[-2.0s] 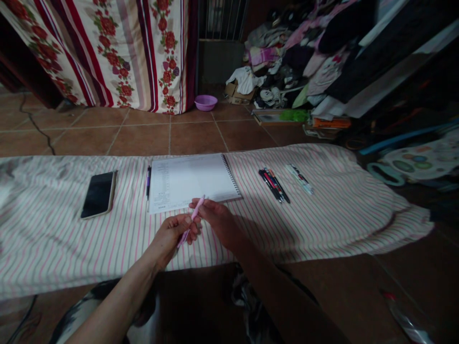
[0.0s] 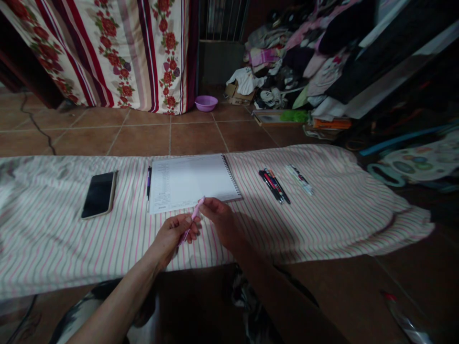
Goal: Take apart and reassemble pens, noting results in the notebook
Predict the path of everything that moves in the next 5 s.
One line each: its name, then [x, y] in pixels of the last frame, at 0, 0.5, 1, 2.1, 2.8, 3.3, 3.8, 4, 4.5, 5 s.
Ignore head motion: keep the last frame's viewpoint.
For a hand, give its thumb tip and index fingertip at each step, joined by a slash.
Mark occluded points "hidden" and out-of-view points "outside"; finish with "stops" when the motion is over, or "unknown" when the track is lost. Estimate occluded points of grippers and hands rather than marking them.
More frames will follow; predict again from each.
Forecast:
pink pen: [191, 223] [187, 219] [184, 217] [191, 223] stops
left hand: [196, 217]/[201, 224] [190, 215]/[195, 217] [187, 213]/[191, 215] [196, 219]/[200, 225] stops
right hand: [200, 206]/[198, 206] [206, 200]/[200, 194] [204, 202]/[199, 192] [203, 202]/[198, 204] [202, 204]/[195, 204] [201, 205]/[193, 205] [199, 207]/[192, 209] [198, 207]/[191, 208] [199, 206]/[195, 203] [198, 208]/[197, 208]

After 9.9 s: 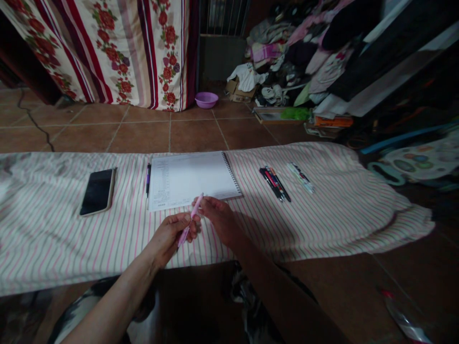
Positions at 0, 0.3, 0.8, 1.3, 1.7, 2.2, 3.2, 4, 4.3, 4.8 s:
pink pen: [191, 220] [191, 220] [191, 221] [191, 221] [191, 221] [191, 220] [195, 216] stops

